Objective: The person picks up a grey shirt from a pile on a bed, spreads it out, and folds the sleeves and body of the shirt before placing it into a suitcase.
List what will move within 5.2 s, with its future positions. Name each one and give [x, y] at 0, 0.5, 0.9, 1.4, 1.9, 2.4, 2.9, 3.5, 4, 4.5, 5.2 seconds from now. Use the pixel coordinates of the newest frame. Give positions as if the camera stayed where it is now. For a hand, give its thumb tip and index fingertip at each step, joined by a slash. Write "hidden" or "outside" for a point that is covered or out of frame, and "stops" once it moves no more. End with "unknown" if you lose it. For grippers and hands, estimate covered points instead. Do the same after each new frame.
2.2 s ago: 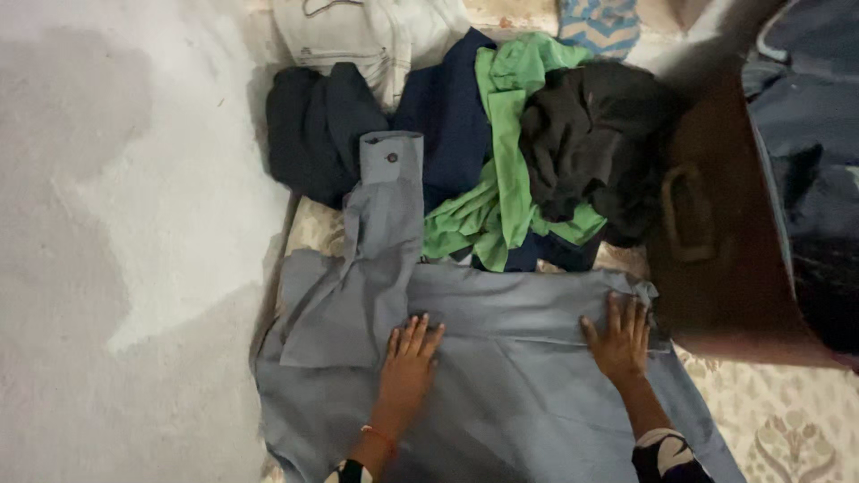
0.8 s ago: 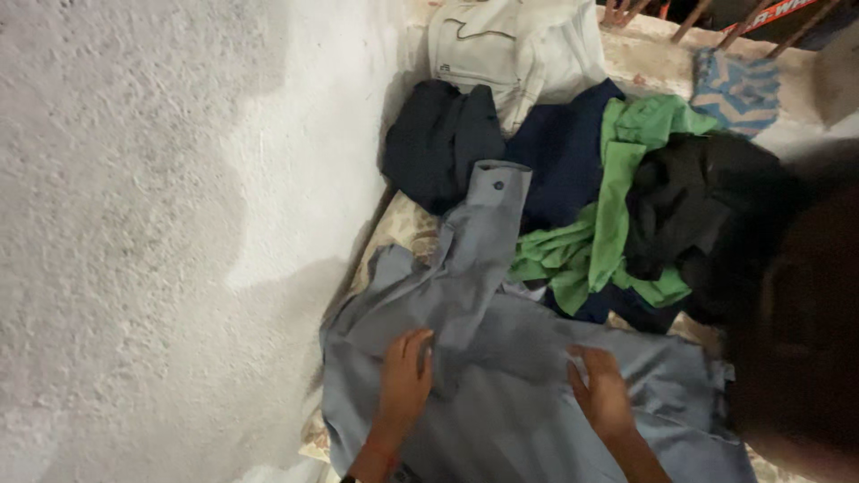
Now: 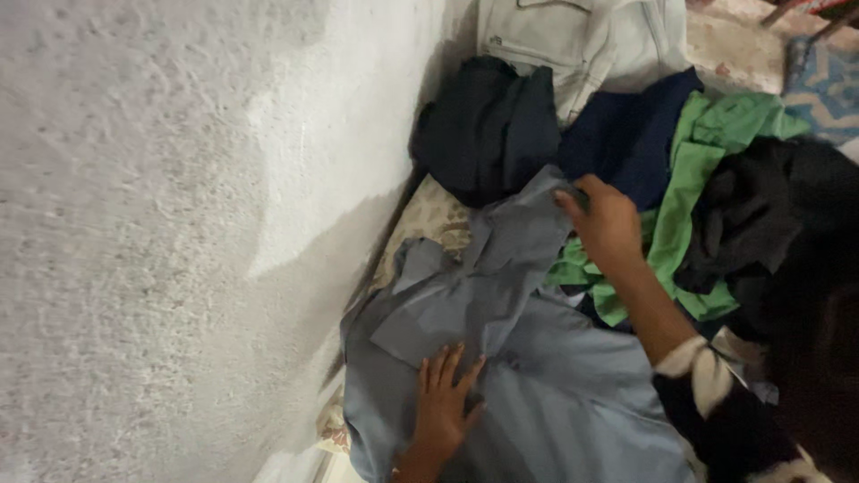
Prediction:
grey long-sleeved shirt: [526, 402] [561, 423] [557, 423] [556, 422] [554, 421] [540, 413] [547, 406] [539, 404] [543, 401] [552, 414] [554, 437]
left hand: [485, 404]/[480, 357] [487, 396]/[486, 379] [486, 429]/[493, 418] [466, 364]/[462, 343] [421, 243]/[406, 230] [393, 259]/[399, 252] [390, 257]/[395, 247] [401, 302]/[392, 297] [399, 295]/[384, 278] [429, 322]/[427, 298] [525, 445]/[524, 397]
right hand: [559, 199]/[581, 191] [748, 304]/[759, 306] [772, 422]/[781, 434] [738, 444]/[761, 452] [525, 365]/[531, 336] [418, 312]/[420, 289] [408, 337]/[408, 322] [439, 304]/[442, 299] [485, 311]/[492, 305] [499, 419]/[497, 404] [608, 476]/[624, 461]

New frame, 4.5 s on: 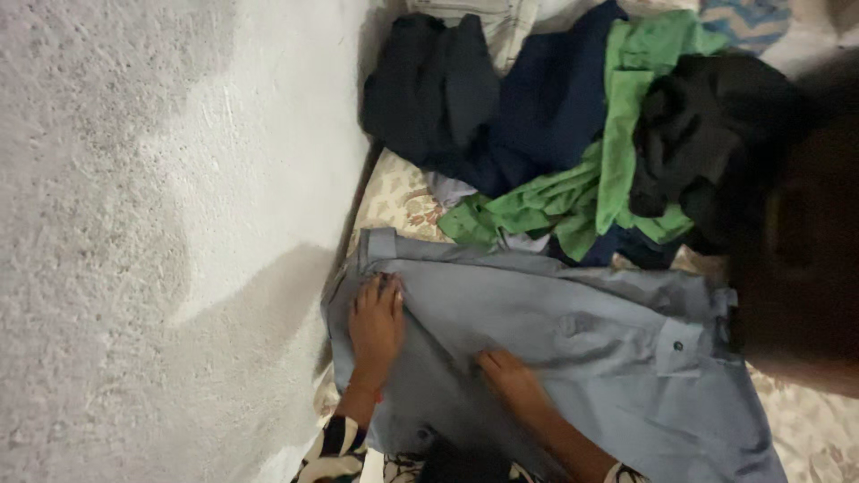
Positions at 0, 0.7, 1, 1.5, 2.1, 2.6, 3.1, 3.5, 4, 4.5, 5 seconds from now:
grey long-sleeved shirt: [530, 362] [529, 378] [526, 372] [531, 373] [515, 363] [509, 367] [510, 363] [516, 362] [513, 363] [529, 373] [527, 369]
left hand: [399, 297]/[393, 276] [510, 396]/[501, 352] [519, 406]/[508, 361] [503, 366]/[493, 336] [510, 274]/[513, 254] [512, 258]/[500, 253] [513, 249]/[507, 244] [446, 271]/[451, 251] [479, 321]/[471, 284] [488, 363]/[472, 327] [498, 430]/[487, 389]
right hand: [483, 379]/[480, 365] [594, 412]/[607, 395] [633, 431]/[659, 399] [654, 390]/[679, 375] [582, 286]/[587, 273] [601, 278]/[618, 279] [628, 265]/[652, 288] [599, 296]/[610, 292] [621, 394]/[645, 366] [637, 407]/[663, 375] [664, 435]/[680, 405]

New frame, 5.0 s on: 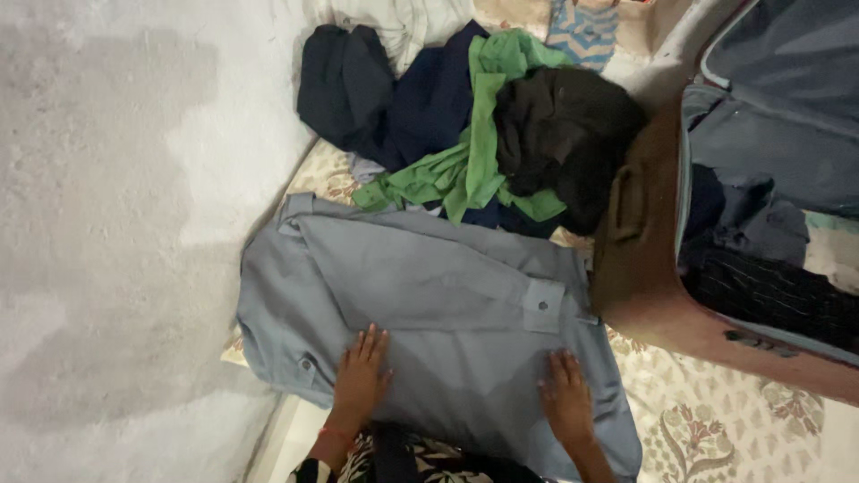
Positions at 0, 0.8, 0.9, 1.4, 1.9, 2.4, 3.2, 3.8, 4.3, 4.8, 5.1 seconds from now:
grey long-sleeved shirt: [432, 329] [428, 331] [432, 328] [427, 332] [428, 330] [432, 300] [422, 298] [414, 302] stops
left hand: [391, 371]/[383, 332] [413, 419]/[409, 429] [401, 411]/[397, 424] [393, 436]/[383, 401] [355, 426]/[345, 414] [400, 318]/[390, 311] [369, 339]/[380, 322] [345, 347]/[354, 330] [304, 362]/[251, 330] [295, 325]/[310, 325] [276, 278]/[284, 269]
right hand: [542, 381]/[556, 354] [555, 460]/[565, 445] [555, 466]/[564, 450] outside/[585, 452] [636, 437]/[636, 421] [612, 350]/[618, 346] [438, 370]/[435, 362] [349, 397]/[350, 385] [325, 296]/[321, 281] [334, 327]/[369, 299] [344, 299]/[369, 310]

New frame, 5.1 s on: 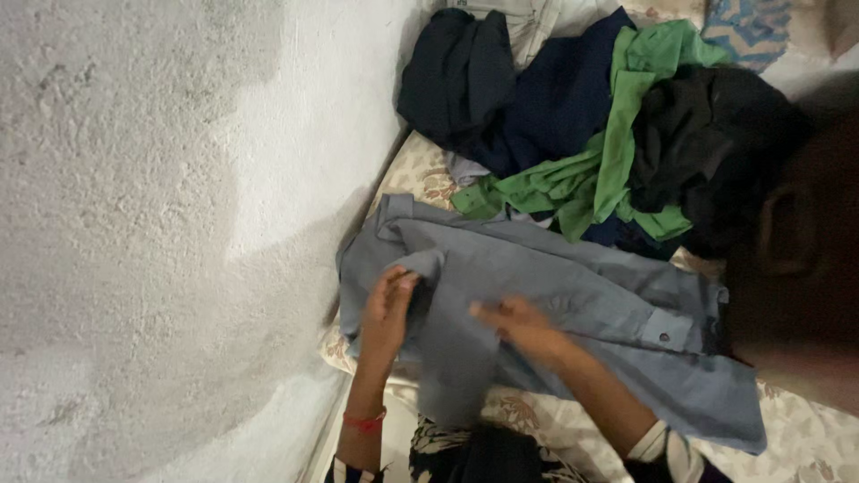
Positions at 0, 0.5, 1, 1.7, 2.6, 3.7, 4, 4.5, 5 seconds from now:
grey long-sleeved shirt: [530, 311] [527, 307] [522, 306] [528, 300] [518, 282] [526, 292] [526, 300] [535, 310] [538, 307]
left hand: [405, 285]/[405, 272] [369, 336]/[357, 323] [342, 316]/[336, 324] [340, 335]/[343, 328] [347, 330]/[330, 318] [435, 299]/[417, 273] [436, 301]/[418, 274] [429, 294]/[419, 284] [420, 311]/[411, 317]
right hand: [473, 312]/[488, 322] [488, 299]/[488, 286] [507, 329]/[500, 306] [419, 274]/[403, 245] [444, 207]/[444, 184] [584, 223]/[583, 208] [682, 270]/[674, 258] [663, 339]/[683, 328] [680, 404]/[713, 377]

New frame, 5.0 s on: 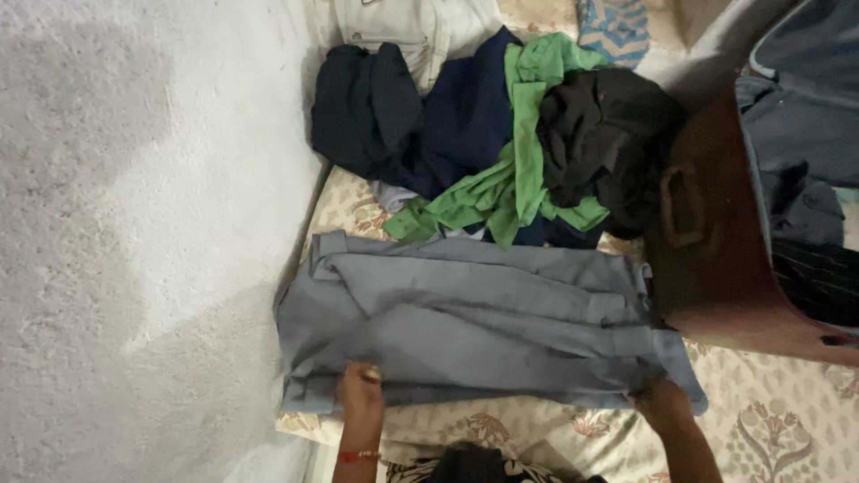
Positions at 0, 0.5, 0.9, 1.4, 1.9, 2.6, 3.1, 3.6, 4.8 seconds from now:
grey long-sleeved shirt: [476, 325] [469, 326] [473, 325] [473, 318] [470, 325] [465, 321] [456, 324] [461, 328] [472, 329]
left hand: [363, 357]/[355, 366] [361, 347]/[326, 339] [407, 358]/[357, 351] [401, 347]/[370, 340] [464, 345]/[460, 340] [487, 367]/[490, 344] [486, 419]/[505, 386] [480, 410]/[508, 392] [417, 373]/[410, 353]
right hand: [621, 383]/[642, 350] [629, 287]/[629, 287] [551, 342]/[556, 336] [526, 272]/[524, 260] [561, 342]/[556, 331] [615, 328]/[611, 321] [673, 375]/[697, 386] [702, 389]/[701, 386] [543, 281]/[552, 271]

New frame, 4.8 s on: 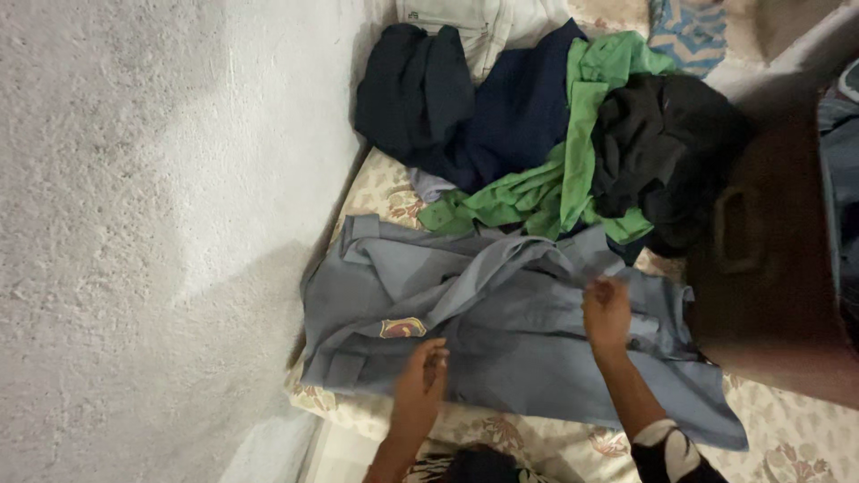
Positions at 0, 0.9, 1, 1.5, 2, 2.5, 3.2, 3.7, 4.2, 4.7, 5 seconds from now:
grey long-sleeved shirt: [503, 326] [506, 327] [503, 327] [510, 330] [505, 328] [504, 329] [500, 327] [505, 325] [502, 321] [486, 322] [486, 322]
left hand: [442, 362]/[437, 340] [442, 349]/[434, 326] [435, 357]/[435, 339] [440, 388]/[450, 363] [438, 402]/[448, 376] [403, 336]/[388, 317] [374, 332]/[355, 330] [408, 344]/[390, 315] [487, 326]/[476, 295] [648, 309]/[657, 294] [666, 295]/[684, 279]
right hand: [584, 288]/[594, 278] [585, 262]/[586, 253] [624, 275]/[627, 269] [651, 362]/[668, 349] [664, 405]/[685, 399] [515, 318]/[514, 303] [484, 264]/[491, 268] [509, 293]/[524, 265] [649, 384]/[684, 382] [698, 434]/[699, 434] [658, 444]/[675, 430]

